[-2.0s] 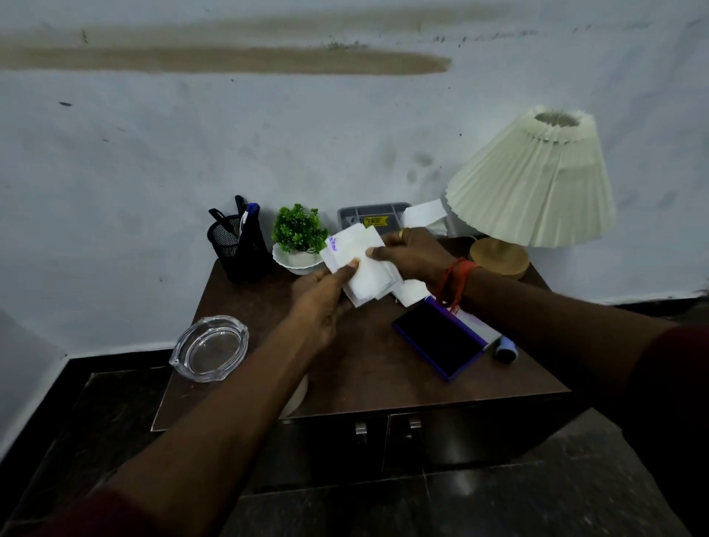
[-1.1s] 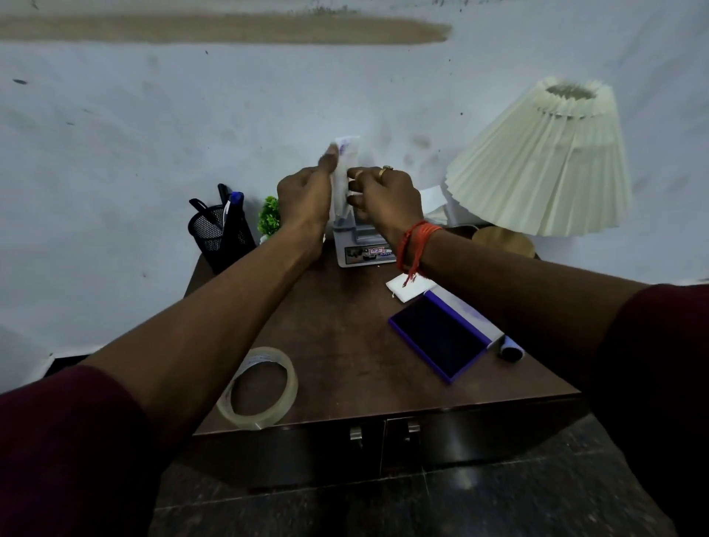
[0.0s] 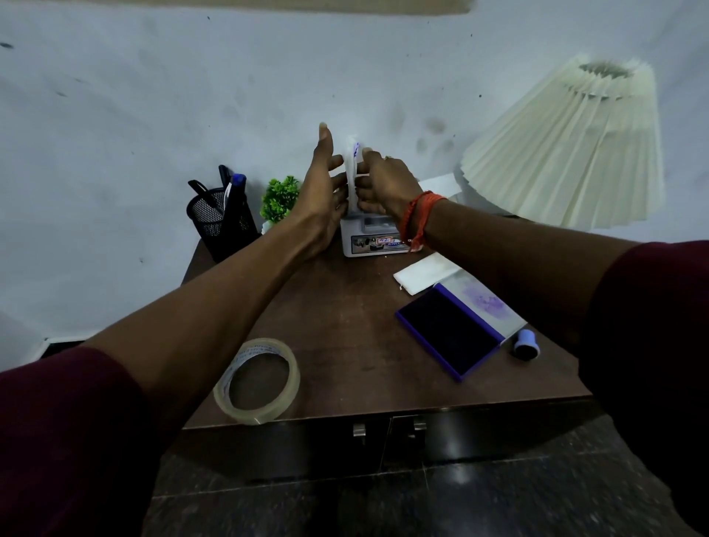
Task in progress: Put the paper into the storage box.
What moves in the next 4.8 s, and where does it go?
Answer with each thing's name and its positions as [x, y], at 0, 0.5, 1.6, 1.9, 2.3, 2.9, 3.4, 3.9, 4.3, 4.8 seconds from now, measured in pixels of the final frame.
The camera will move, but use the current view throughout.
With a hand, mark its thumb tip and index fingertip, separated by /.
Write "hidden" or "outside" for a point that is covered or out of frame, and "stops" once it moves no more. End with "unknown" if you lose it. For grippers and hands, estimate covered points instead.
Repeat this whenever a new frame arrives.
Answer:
bunch of white stamped papers: [353, 175] [349, 197] stops
folded white paper: [427, 273] [427, 273] [427, 273] [427, 273] [427, 273] [439, 269] [435, 274] [423, 264] [415, 263] [398, 224]
left hand: [328, 130]/[354, 158] [318, 133]/[339, 159] [377, 185]/[407, 212] [404, 211]/[420, 241] [421, 222]/[433, 256] [427, 228]/[440, 256] [422, 238]/[437, 258] [417, 259]/[411, 252] [411, 259]/[405, 259] [395, 224]/[389, 223]
right hand: [364, 149]/[347, 176] [369, 156]/[361, 180] [457, 202]/[432, 221] [488, 216]/[467, 237] [480, 228]/[468, 248] [456, 257]/[461, 261] [445, 257]/[455, 259] [429, 240]/[432, 233] [413, 240]/[415, 226] [412, 222]/[412, 213]

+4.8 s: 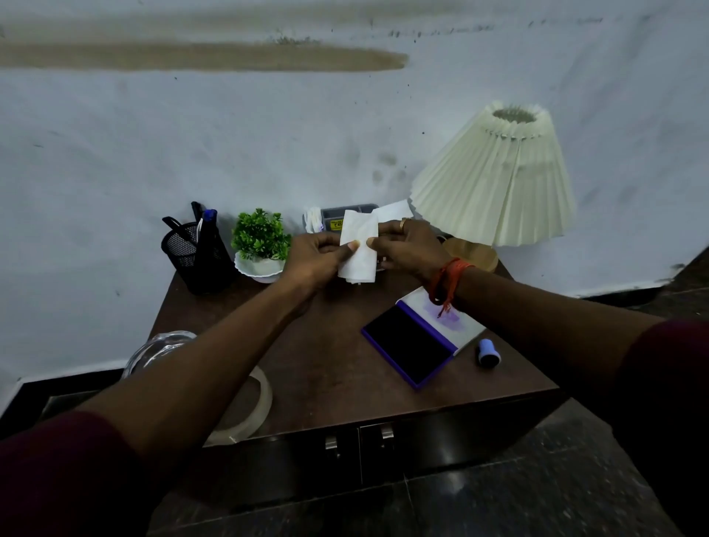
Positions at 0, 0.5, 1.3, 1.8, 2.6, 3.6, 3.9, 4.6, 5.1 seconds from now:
folded white paper: [359, 246] [344, 219] [345, 215] [343, 215] [344, 224] stops
left hand: [355, 245]/[351, 245] [342, 213]/[334, 205] [335, 219]/[326, 210] [335, 213]/[327, 210] [329, 215]/[321, 206] [374, 344]/[374, 340] [391, 354]/[384, 345] [391, 341]/[381, 336] [375, 343]/[371, 336]
right hand: [371, 244]/[372, 234] [351, 217]/[354, 210] [351, 207]/[352, 203] [357, 207]/[349, 203] [364, 209]/[355, 198] [484, 295]/[478, 285] [518, 319]/[509, 306] [498, 325]/[490, 316] [504, 310]/[488, 297]

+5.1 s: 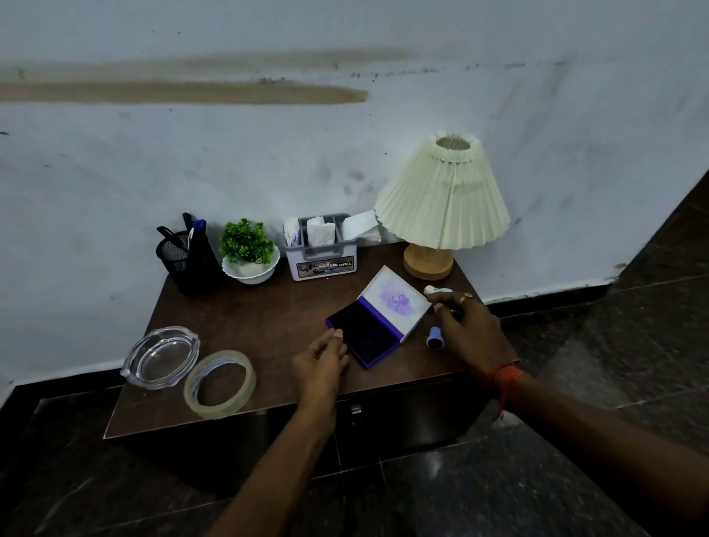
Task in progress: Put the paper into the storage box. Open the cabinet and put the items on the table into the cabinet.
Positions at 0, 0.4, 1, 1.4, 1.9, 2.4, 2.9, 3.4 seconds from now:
purple ink pad with white lid: [378, 318] [366, 324] [362, 331] stops
dark wooden cabinet door: [233, 446] [233, 446] [233, 446] [233, 446] [233, 446] [233, 446] [248, 457] [247, 477]
dark wooden cabinet door: [419, 419] [419, 419] [419, 419] [419, 419] [419, 419] [419, 419] [429, 423] [436, 449]
left hand: [340, 334]/[338, 328] [334, 341]/[339, 336] [322, 353]/[322, 347] [293, 409]/[293, 400] [287, 440]/[287, 431] [309, 431]/[308, 428] [323, 464]/[312, 454] [308, 522]/[303, 487]
right hand: [441, 304]/[430, 293] [417, 319]/[405, 310] [391, 352]/[377, 346] [386, 392]/[373, 390] [383, 415]/[368, 411] [376, 413]/[363, 414] [374, 452]/[366, 438] [401, 529]/[386, 505]

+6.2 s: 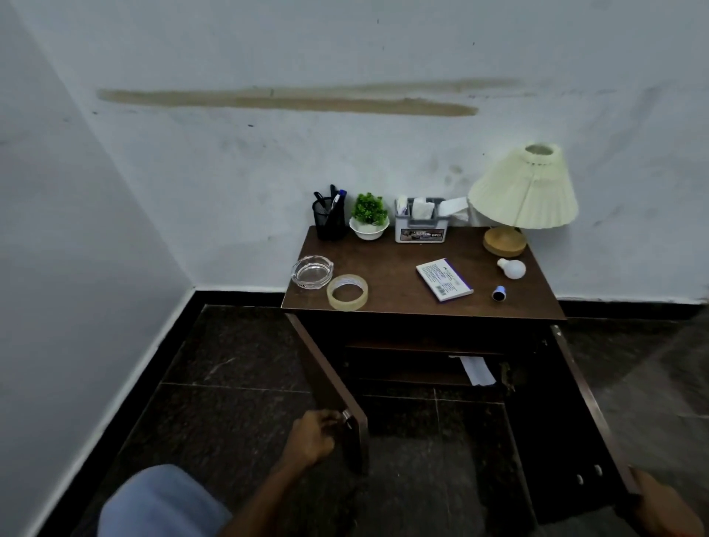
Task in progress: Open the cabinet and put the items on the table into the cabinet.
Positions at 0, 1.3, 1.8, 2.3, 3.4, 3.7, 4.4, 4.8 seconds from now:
dark wooden cabinet door: hidden hidden hidden [263, 401] [275, 403] [275, 396] stops

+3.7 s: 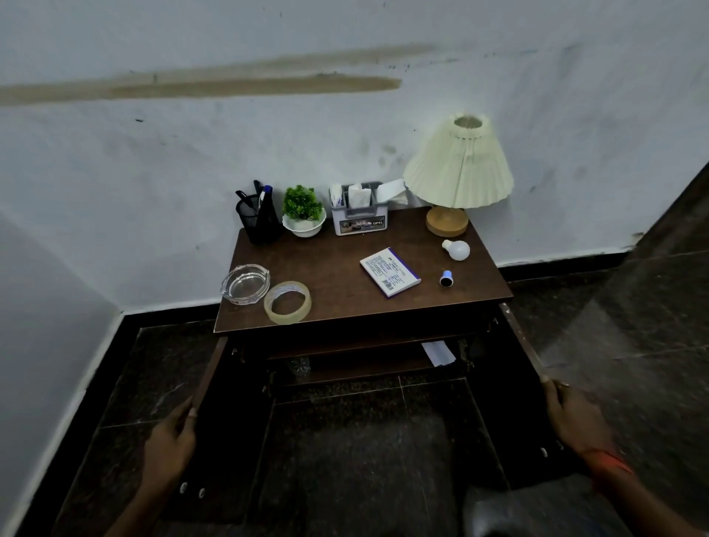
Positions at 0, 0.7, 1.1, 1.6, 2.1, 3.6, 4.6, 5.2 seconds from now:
dark wooden cabinet door: [523, 399] [521, 400] [525, 403] [517, 368] stops
roll of clear tape: [287, 302] [287, 302] [287, 302] [287, 302] [287, 302] [322, 348] [323, 336] [327, 334]
left hand: [192, 413]/[195, 398] [196, 407]/[196, 396] [195, 409]/[199, 398] [206, 374]/[202, 359] [258, 314]/[255, 303] [286, 350]/[291, 342] [299, 339]/[305, 334] [306, 337]/[310, 329]
right hand: [546, 380]/[539, 392] [544, 375]/[544, 388] [547, 377]/[546, 394] [521, 347]/[525, 333] [349, 298]/[351, 281] [353, 334]/[344, 338] [339, 330]/[332, 323] [335, 329]/[337, 334]

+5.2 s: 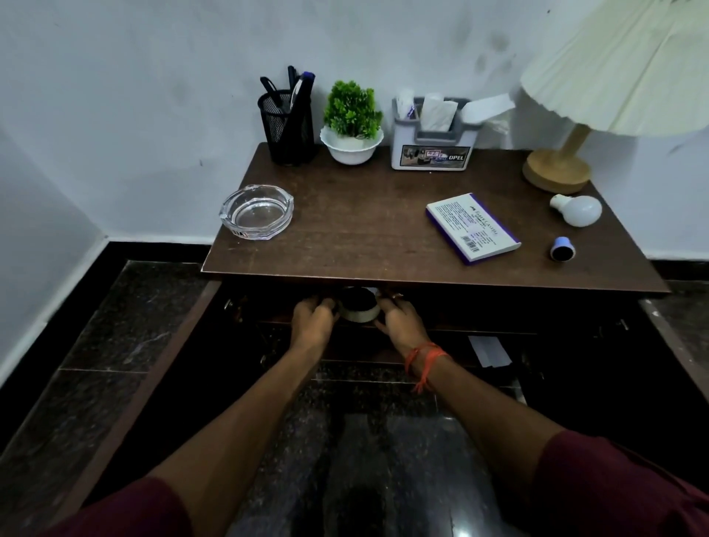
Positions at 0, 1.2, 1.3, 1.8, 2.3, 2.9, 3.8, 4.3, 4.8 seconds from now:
clear glass ashtray: [257, 211] [257, 211] [257, 211] [260, 217] [276, 256] [303, 351] [306, 308] [308, 303] [307, 302]
left hand: [330, 302]/[337, 293] [209, 227]/[220, 218] [202, 216]/[213, 213] [217, 224]/[226, 212] [234, 255]/[239, 246] [250, 345]/[268, 339] [274, 289]/[281, 296] [280, 287]/[283, 294] [283, 294]/[284, 295]
right hand: [373, 298]/[369, 306] [299, 212]/[293, 215] [302, 201]/[299, 211] [297, 178]/[291, 198] [323, 230]/[306, 237] [356, 338]/[339, 333] [334, 303]/[330, 295] [328, 296]/[331, 290] [317, 296]/[317, 295]

